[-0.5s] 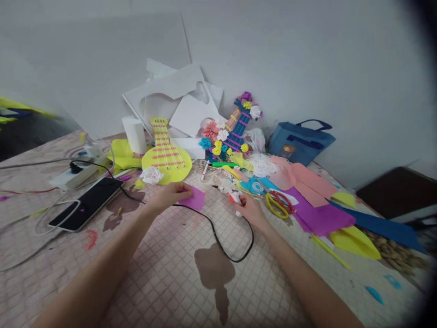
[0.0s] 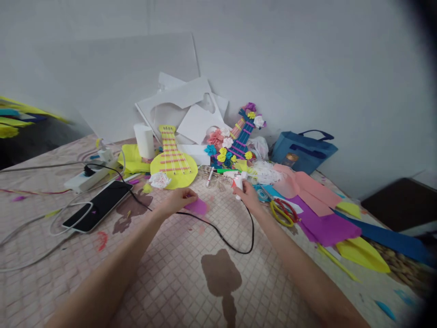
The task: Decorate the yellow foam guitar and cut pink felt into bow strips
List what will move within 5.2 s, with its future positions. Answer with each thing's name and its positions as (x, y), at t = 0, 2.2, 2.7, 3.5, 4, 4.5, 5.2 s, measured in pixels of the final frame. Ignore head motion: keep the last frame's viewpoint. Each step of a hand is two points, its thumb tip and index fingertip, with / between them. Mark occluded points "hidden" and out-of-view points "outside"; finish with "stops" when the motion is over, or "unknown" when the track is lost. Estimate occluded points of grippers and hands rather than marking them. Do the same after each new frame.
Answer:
white hot glue gun: hidden (142, 174) (154, 176) (169, 179) (215, 181) (234, 176) (228, 175)
small purple felt square: (197, 207) (199, 195) stops
left hand: (199, 200)/(197, 202) (149, 202)/(150, 199) unknown

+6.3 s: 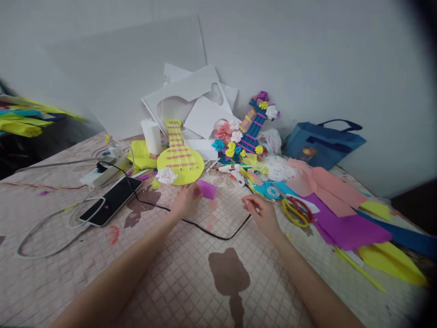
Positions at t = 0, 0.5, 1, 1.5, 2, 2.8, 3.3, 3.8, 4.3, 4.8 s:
small purple felt square: (206, 190) (226, 196) (229, 206) (218, 206) (242, 202) (267, 175) stops
left hand: (200, 195)/(202, 193) (218, 201)/(223, 189) (223, 207)/(222, 196) (221, 205)/(220, 202) (226, 211)/(222, 209) (218, 234)/(220, 234) (212, 226)/(210, 229) (214, 221)/(212, 226) (211, 220)/(210, 223) (210, 216)/(208, 221)
right hand: (248, 202)/(244, 203) (243, 204)/(226, 207) (236, 208)/(237, 209) (245, 200)/(245, 204) (248, 202)/(251, 200) (309, 185)/(305, 188) (350, 193)/(341, 195) (290, 206)/(298, 204) stops

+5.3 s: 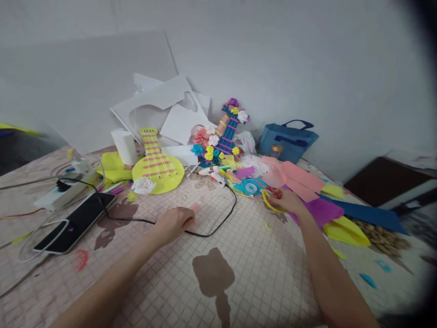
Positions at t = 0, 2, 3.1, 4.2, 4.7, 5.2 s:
long pink felt piece: (273, 171) hidden (211, 211) (200, 220) stops
red and yellow handled scissors: (272, 197) (272, 197) (272, 197) hidden (261, 201) (252, 205)
left hand: (192, 220)/(191, 226) (195, 219)/(193, 227) (193, 198)/(210, 215) (189, 222)/(193, 218) stops

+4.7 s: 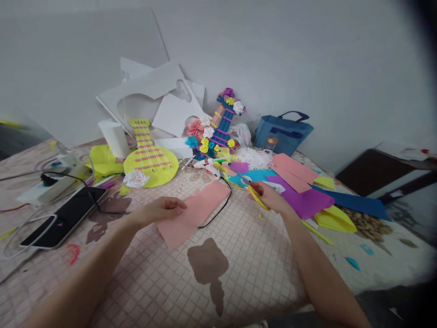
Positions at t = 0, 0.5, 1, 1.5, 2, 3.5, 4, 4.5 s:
red and yellow handled scissors: (255, 192) (246, 196) (264, 182) (241, 194) (231, 202) hidden (228, 208) (226, 209)
left hand: (183, 213)/(187, 210) (181, 214)/(186, 208) (180, 209)/(184, 206) (180, 208)/(180, 211) (177, 219)/(187, 211) (181, 221)/(191, 209) (187, 213)/(193, 212) (189, 227)/(199, 215)
right hand: (248, 196)/(251, 191) (238, 196)/(240, 193) (263, 177)/(256, 181) (240, 190)/(236, 194) (230, 202)/(226, 205) unknown

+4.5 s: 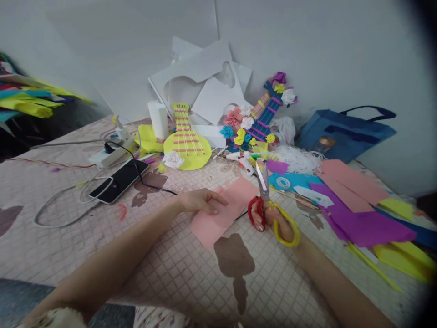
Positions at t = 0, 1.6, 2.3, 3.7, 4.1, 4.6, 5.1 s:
long pink felt piece: (223, 210) (220, 205) (224, 208) (222, 206) (219, 212) (217, 225) (218, 215)
red and yellow handled scissors: (268, 209) (288, 252) (277, 238) hidden (285, 212) (290, 208) (299, 206)
left hand: (219, 216)/(229, 206) (208, 170)/(226, 183) (207, 168)/(229, 183) (214, 179)/(226, 180) (221, 203)/(231, 179) (215, 220)/(236, 201) (215, 213)/(233, 192)
right hand: (271, 207)/(255, 212) (283, 262)/(279, 260) (274, 248)/(271, 248) unknown

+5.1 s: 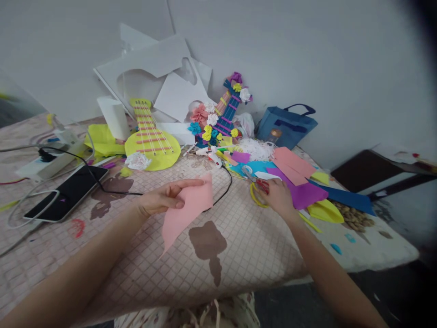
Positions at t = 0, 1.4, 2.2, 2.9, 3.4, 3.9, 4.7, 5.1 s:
long pink felt piece: (188, 208) (199, 199) (200, 197) (208, 197) (227, 221) (229, 208) (228, 206) (239, 206)
left hand: (184, 206)/(201, 185) (180, 199)/(187, 192) (176, 197)/(179, 184) (182, 200)/(190, 197) (207, 249)/(224, 224) (215, 203)/(214, 199) (222, 189)/(219, 184) (227, 227)/(224, 215)
right hand: (255, 189)/(259, 186) (230, 186)/(233, 184) (234, 187)/(238, 185) (202, 219)/(201, 197) (234, 241)/(227, 237) (232, 207)/(232, 206) (232, 203)/(230, 201) (244, 220)/(243, 214)

